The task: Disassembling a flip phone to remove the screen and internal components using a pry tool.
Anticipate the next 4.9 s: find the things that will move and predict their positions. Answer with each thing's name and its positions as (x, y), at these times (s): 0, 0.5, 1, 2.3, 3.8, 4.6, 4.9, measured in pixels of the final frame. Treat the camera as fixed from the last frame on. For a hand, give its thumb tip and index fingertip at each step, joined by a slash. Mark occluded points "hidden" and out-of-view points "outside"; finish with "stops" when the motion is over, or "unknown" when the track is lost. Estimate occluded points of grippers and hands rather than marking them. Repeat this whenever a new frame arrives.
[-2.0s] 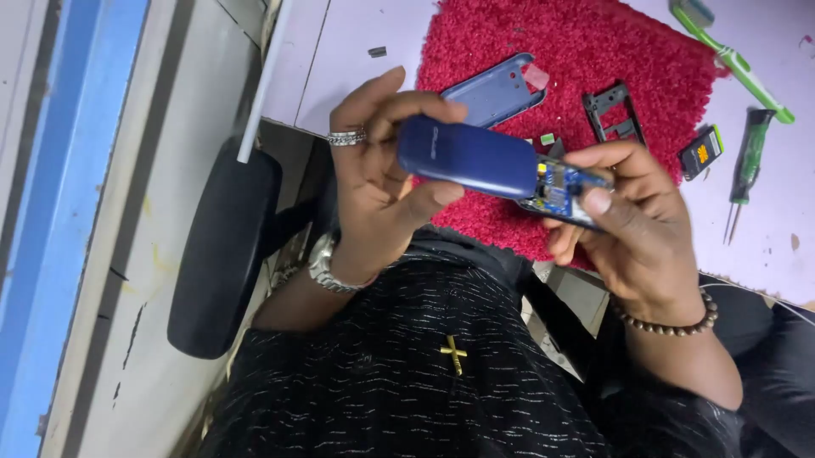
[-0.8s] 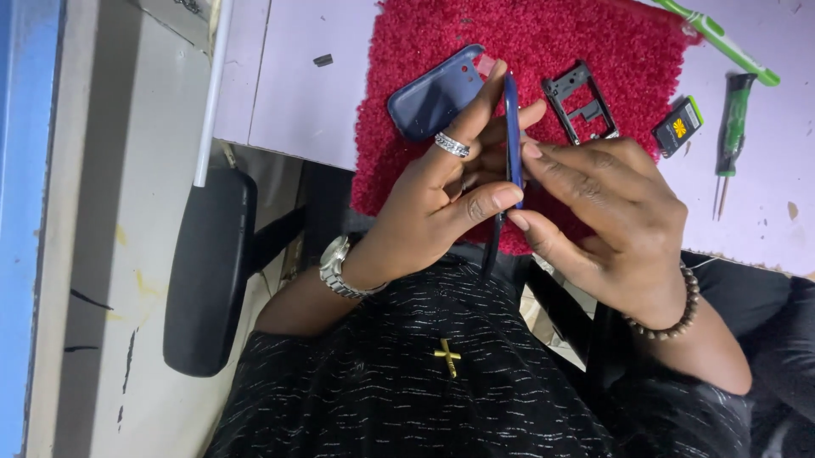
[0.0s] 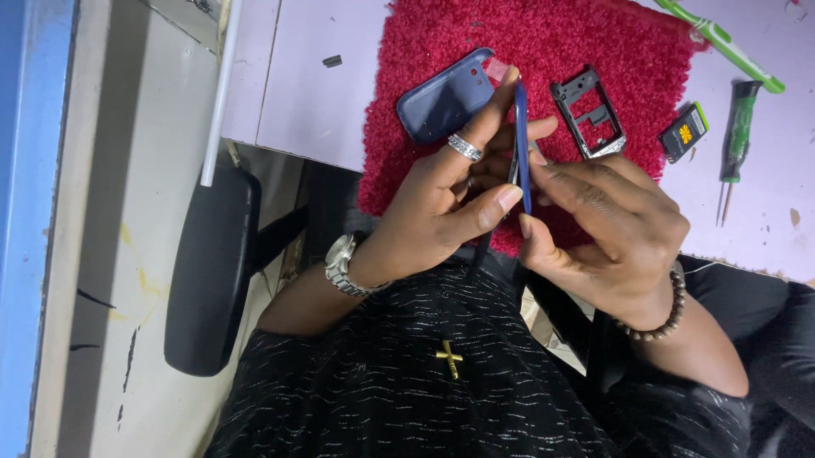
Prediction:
blue flip phone: (520, 165) (517, 167) (479, 147) (494, 135) (502, 135) (514, 134) (508, 134)
left hand: (521, 194)/(510, 78) (519, 189)/(503, 80) (479, 164)/(472, 74) (487, 150)/(490, 64) (484, 148)/(495, 75) (514, 155)/(506, 90) (495, 152)/(500, 85)
right hand: (519, 208)/(533, 165) (514, 211)/(526, 162) (556, 161)/(574, 134) (531, 162)/(527, 180) (528, 157)/(533, 181) (528, 162)/(533, 178) (521, 159)/(533, 172)

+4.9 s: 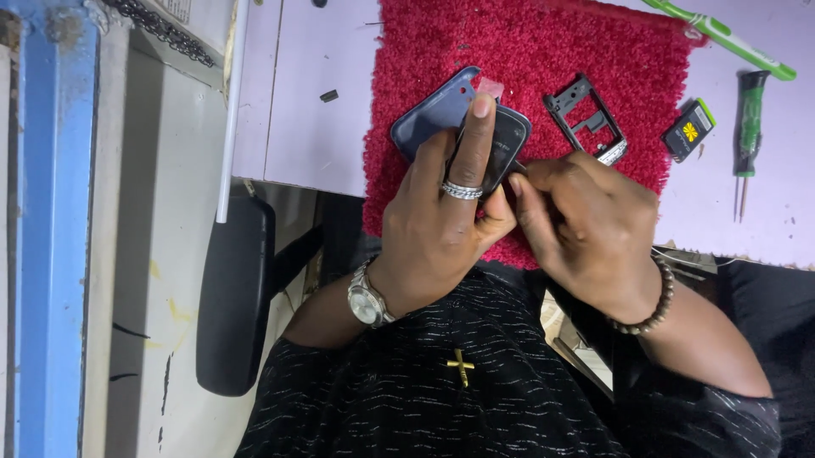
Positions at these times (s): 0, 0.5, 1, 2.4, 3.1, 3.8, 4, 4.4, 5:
blue flip phone: (499, 155) (502, 155) (503, 164) (499, 173) (501, 177) (521, 188) (517, 184) stops
flat metal pry blade: (522, 168) (537, 157) (549, 155) (562, 163) (556, 165) (570, 168) (566, 162) stops
left hand: (490, 172)/(484, 113) (483, 174)/(488, 109) (506, 180)/(484, 115) (501, 192)/(482, 112) (497, 199)/(492, 119) (486, 201)/(520, 143) (488, 199)/(514, 137) (476, 198)/(508, 131) (478, 197)/(511, 137)
right hand: (514, 178)/(527, 190) (537, 169)/(541, 188) (540, 169)/(545, 176) (566, 181)/(562, 189) (554, 180)/(563, 184) (578, 182)/(582, 192) (569, 176)/(578, 185) stops

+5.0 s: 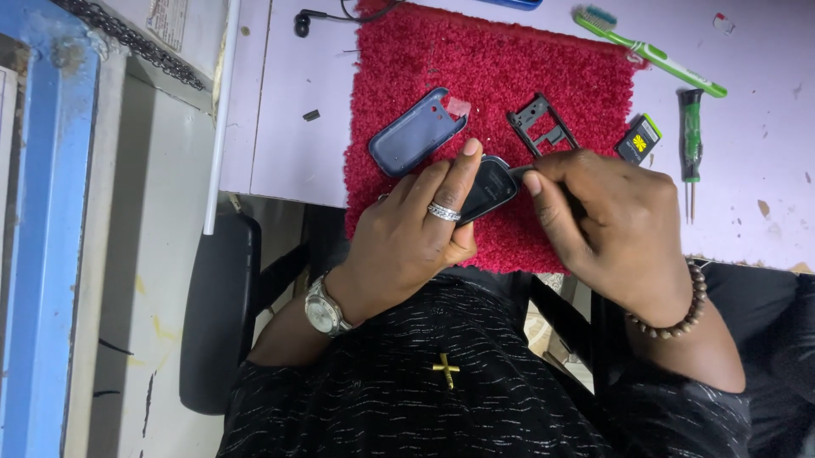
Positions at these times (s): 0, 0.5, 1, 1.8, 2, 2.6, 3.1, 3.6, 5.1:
blue flip phone: (483, 193) (487, 194) (491, 198) (487, 200) (486, 201) (488, 201) (486, 201) (488, 204) (465, 182)
left hand: (452, 206)/(476, 149) (457, 206)/(481, 154) (458, 214)/(483, 157) (459, 221)/(481, 157) (456, 221)/(482, 156) (456, 217)/(482, 161) (459, 220)/(480, 163) (458, 227)/(483, 163) (473, 193)/(473, 126)
right hand: (530, 181)/(534, 188) (531, 181)/(538, 193) (536, 185)/(539, 197) (529, 184)/(533, 189) (537, 174)/(538, 192) (536, 189)/(543, 193) (524, 192)/(541, 194) (534, 183)/(535, 186) (471, 249)/(504, 186)

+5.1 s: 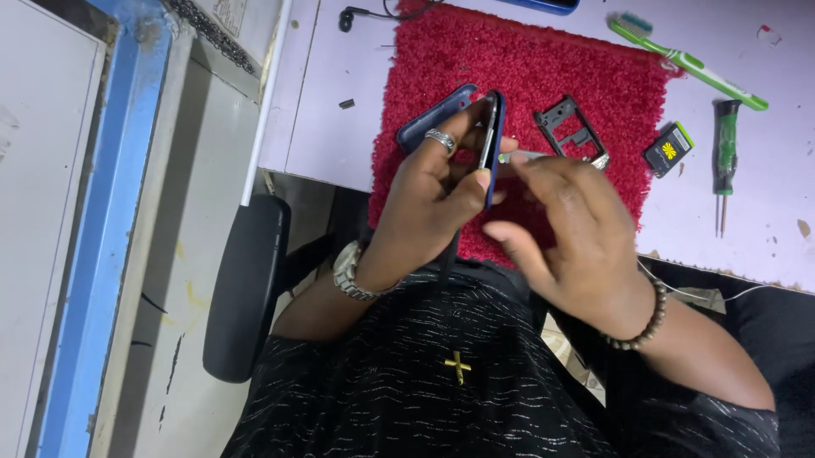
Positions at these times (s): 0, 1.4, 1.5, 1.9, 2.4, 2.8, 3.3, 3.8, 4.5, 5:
blue flip phone: (488, 165) (501, 171) (504, 170) (491, 189) (486, 189) (482, 210) (467, 221) (449, 204) (451, 204) (457, 196)
left hand: (494, 175)/(499, 113) (499, 182)/(517, 116) (499, 190)/(501, 113) (518, 209)/(458, 127) (514, 209)/(470, 116) (423, 146)/(493, 112) (418, 146)/(508, 140) (411, 124)/(494, 137) (425, 126)/(505, 144) (433, 131)/(508, 145)
right hand: (488, 229)/(524, 170) (503, 208)/(525, 154) (500, 213)/(537, 147) (508, 225)/(512, 172) (506, 221)/(499, 174) (500, 224)/(520, 187) (494, 237)/(513, 205) (717, 143)/(705, 132) (526, 160)/(548, 179) (544, 177)/(553, 178)

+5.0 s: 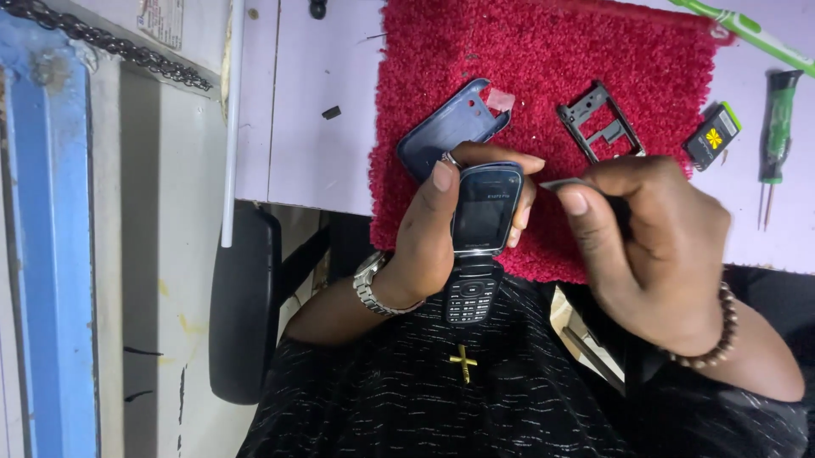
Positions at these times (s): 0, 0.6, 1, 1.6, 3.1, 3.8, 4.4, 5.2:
blue flip phone: (480, 239) (482, 237) (486, 242) (488, 245) (483, 251) (482, 248) (469, 257) (468, 252)
flat metal pry blade: (558, 184) (541, 179) (541, 182) (535, 186) (533, 191) (534, 186) (547, 187) (532, 194)
left hand: (448, 165)/(538, 169) (446, 168)/(532, 167) (461, 180)/(533, 176) (462, 178)/(530, 182) (457, 172)/(524, 188) (445, 168)/(528, 181) (437, 156)/(524, 187) (442, 153)/(526, 172)
right hand: (576, 195)/(586, 193) (553, 193)/(563, 191) (550, 196)/(559, 197) (549, 187)/(554, 198) (550, 186)/(543, 203) (552, 193)/(555, 201) (561, 195)/(563, 193) (546, 195)/(547, 205)

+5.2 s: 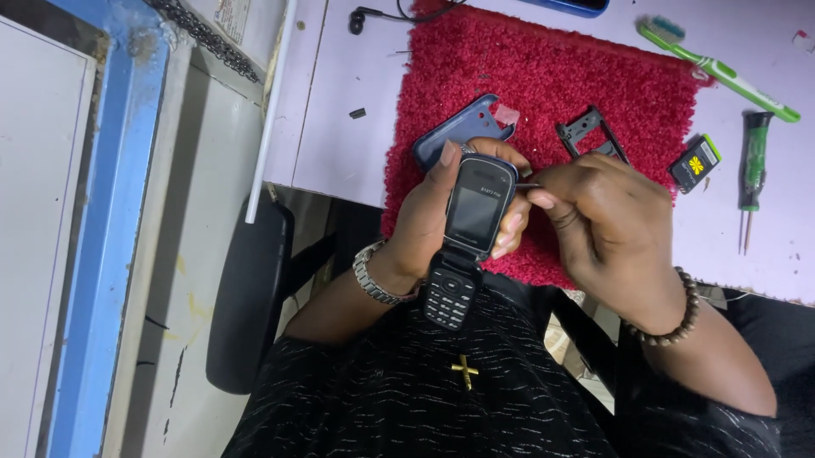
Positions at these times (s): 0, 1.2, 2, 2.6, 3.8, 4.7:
blue flip phone: (469, 238) (492, 202) (500, 210) (498, 209) (503, 219) (500, 225)
flat metal pry blade: (528, 186) (540, 171) (547, 180) (535, 200) (529, 179) (528, 180)
left hand: (452, 146)/(524, 170) (470, 151)/(547, 150) (491, 162)/(561, 174) (491, 166)/(557, 175) (505, 176)/(556, 182) (502, 166)/(537, 231)
right hand: (541, 190)/(542, 201) (557, 172)/(549, 164) (578, 183)/(565, 186) (518, 233)/(554, 205) (557, 181)/(546, 179) (542, 174)/(538, 178)

